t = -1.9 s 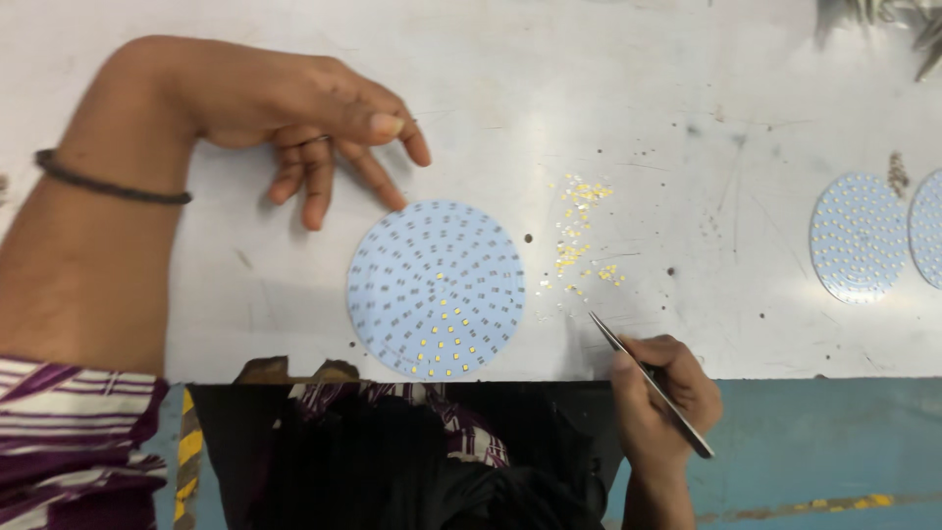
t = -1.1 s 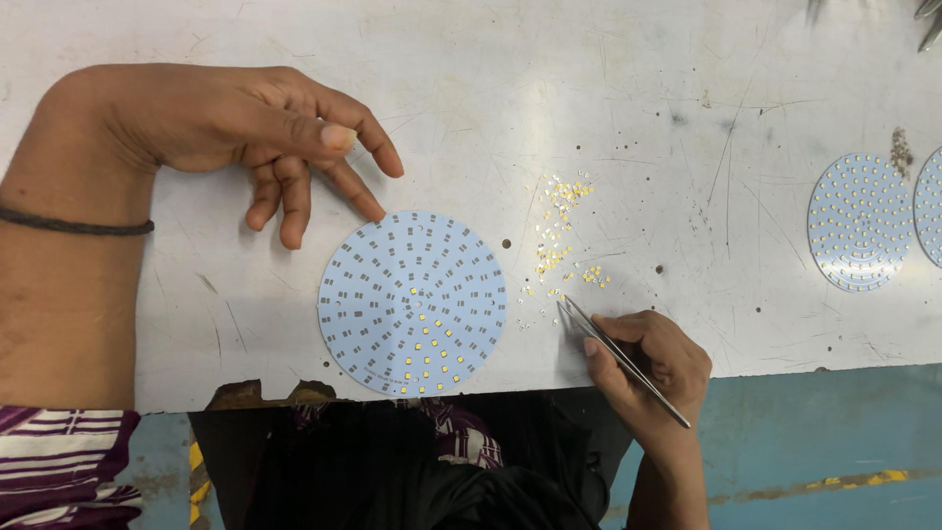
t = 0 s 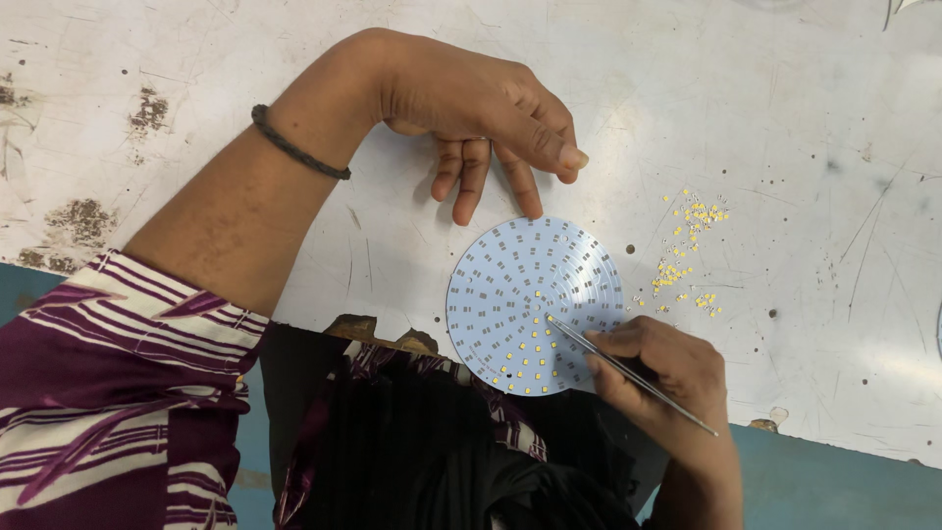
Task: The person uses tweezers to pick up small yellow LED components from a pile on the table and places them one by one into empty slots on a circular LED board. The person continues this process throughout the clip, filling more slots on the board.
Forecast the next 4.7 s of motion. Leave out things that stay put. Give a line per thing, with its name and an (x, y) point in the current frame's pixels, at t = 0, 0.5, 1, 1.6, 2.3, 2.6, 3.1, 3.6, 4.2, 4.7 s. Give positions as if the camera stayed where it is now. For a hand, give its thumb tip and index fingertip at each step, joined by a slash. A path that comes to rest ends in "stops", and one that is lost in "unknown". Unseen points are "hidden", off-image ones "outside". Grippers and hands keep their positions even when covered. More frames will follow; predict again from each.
metal tweezers: (633, 377) (631, 378) (724, 389) (709, 387) (728, 410) (648, 387) (703, 411) (732, 386) stops
small yellow LED chip: hidden hidden hidden (643, 309) (587, 323) (563, 329) stops
left hand: (573, 172)/(554, 171) (572, 173)/(550, 171) (571, 178)/(553, 192) (565, 179)/(549, 197) (567, 179)/(550, 190) (565, 177)/(546, 187) (562, 178)/(546, 191) stops
right hand: (586, 360)/(597, 342) (585, 361)/(596, 341) (694, 355)/(700, 349) (671, 352)/(690, 348) (659, 366)/(672, 358) (602, 370)/(617, 355) (641, 368)/(657, 362) (697, 357)/(711, 345) (692, 359)/(712, 355) (692, 358)/(710, 355)

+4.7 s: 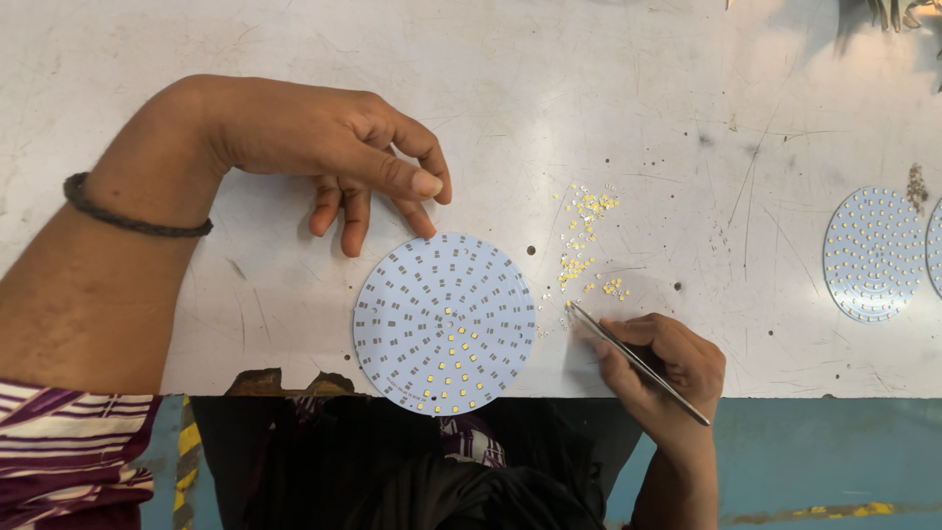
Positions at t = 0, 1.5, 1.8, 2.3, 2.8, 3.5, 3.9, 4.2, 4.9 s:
metal tweezers: (640, 365) (654, 374) (651, 368) (644, 367) (598, 389) (667, 357) (639, 352) (625, 376) (576, 371)
small yellow LED chip: hidden hidden hidden (582, 299) (515, 340) hidden hidden hidden hidden
small yellow LED chip: hidden hidden hidden hidden hidden hidden (570, 292) (548, 305) (493, 336)
right hand: (599, 341)/(615, 335) (624, 342)/(636, 334) (619, 340)/(627, 333) (610, 335)/(623, 332) (555, 374)/(570, 362) (625, 332)/(632, 322) (601, 332)/(616, 317) (580, 361)/(587, 347) (538, 370)/(544, 349)

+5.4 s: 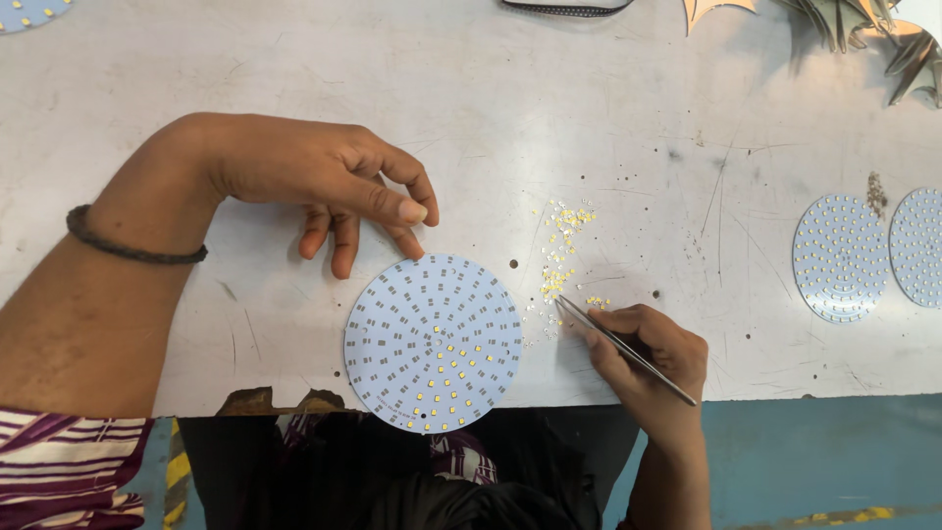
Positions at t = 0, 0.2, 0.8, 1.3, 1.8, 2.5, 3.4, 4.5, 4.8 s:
metal tweezers: (627, 350) (620, 348) (626, 355) (623, 351) (586, 395) (644, 377) (633, 373) (628, 376) (667, 370)
small yellow LED chip: hidden hidden hidden (551, 300) (505, 357) (502, 358) (502, 358) hidden hidden
right hand: (591, 332)/(601, 318) (584, 330)/(595, 316) (590, 335)/(597, 323) (588, 335)/(596, 322) (545, 388)/(557, 376) (607, 357)/(618, 349) (598, 356)/(609, 350) (589, 366)/(601, 357) (630, 352)/(637, 342)

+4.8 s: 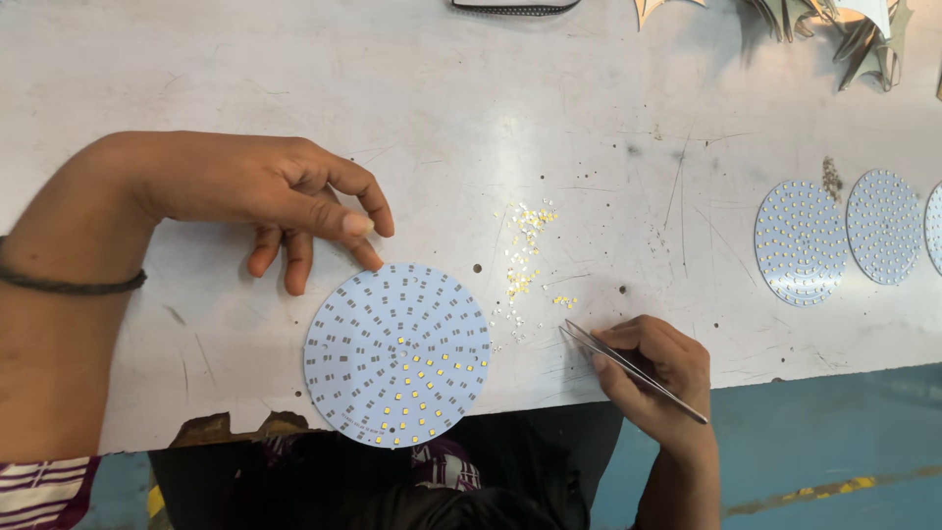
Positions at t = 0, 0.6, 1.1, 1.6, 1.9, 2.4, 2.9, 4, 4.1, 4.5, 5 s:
metal tweezers: (636, 372) (644, 351) (642, 353) (583, 414) (566, 412) (638, 350) (636, 380) (626, 377) (627, 378) (549, 430) (526, 430)
small yellow LED chip: hidden hidden (568, 310) (500, 376) (487, 373) hidden hidden hidden hidden hidden hidden
small yellow LED chip: hidden hidden hidden hidden hidden hidden (567, 317) (566, 321) (566, 322) (473, 381) (454, 379)
right hand: (599, 357)/(606, 346) (606, 331)/(619, 328) (603, 340)/(615, 334) (539, 404)/(553, 390) (524, 399)/(538, 390) (609, 323)/(621, 316) (604, 351)/(617, 350) (593, 356)/(606, 350) (595, 354)/(605, 350) (511, 408)/(528, 399) (483, 410)/(500, 397)

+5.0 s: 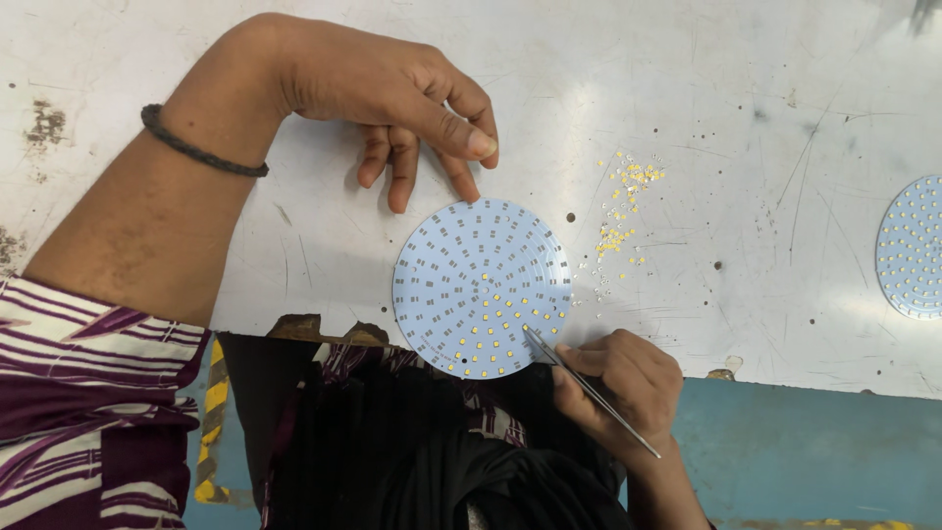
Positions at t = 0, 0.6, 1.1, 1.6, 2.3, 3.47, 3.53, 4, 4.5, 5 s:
metal tweezers: (593, 393) (691, 350) (682, 353) (682, 352) (615, 385) (635, 381) (634, 381) (652, 376) (677, 308) (685, 327)
small yellow LED chip: hidden hidden (623, 281) (621, 280) (543, 325) hidden hidden hidden hidden hidden
right hand: (551, 364)/(572, 355) (663, 318)/(675, 311) (648, 317)/(666, 319) (649, 318)/(663, 312) (571, 358)/(591, 353) (590, 360)/(606, 352) (589, 360)/(606, 352) (611, 353)/(629, 346) (641, 275)/(657, 266) (650, 298)/(661, 289)

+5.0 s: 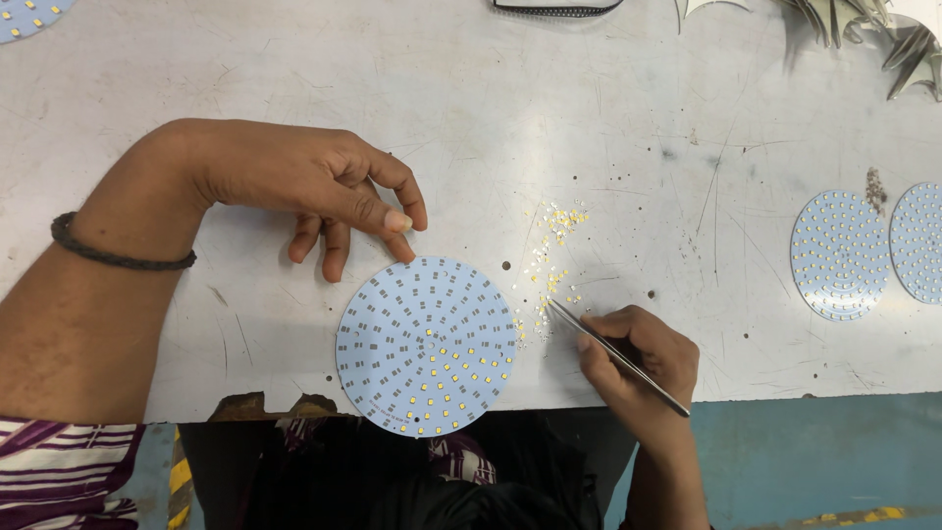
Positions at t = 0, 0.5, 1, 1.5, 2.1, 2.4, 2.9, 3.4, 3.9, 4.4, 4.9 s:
metal tweezers: (618, 358) (610, 356) (572, 418) (526, 449) (598, 381) (592, 380) (594, 378) (567, 427) (549, 446) (606, 390) (599, 385)
small yellow LED chip: hidden (545, 300) (495, 369) (470, 379) hidden hidden hidden hidden hidden hidden hidden
small yellow LED chip: hidden hidden hidden hidden hidden hidden (533, 318) (494, 375) (482, 384) hidden hidden
right hand: (583, 335)/(592, 325) (576, 333)/(586, 323) (529, 393)/(546, 385) (495, 414)/(516, 411) (565, 355)/(575, 347) (558, 355)/(573, 345) (561, 352)/(575, 342) (528, 404)/(545, 395) (516, 415)/(534, 413) (572, 364)/(585, 355) (559, 359)/(578, 358)

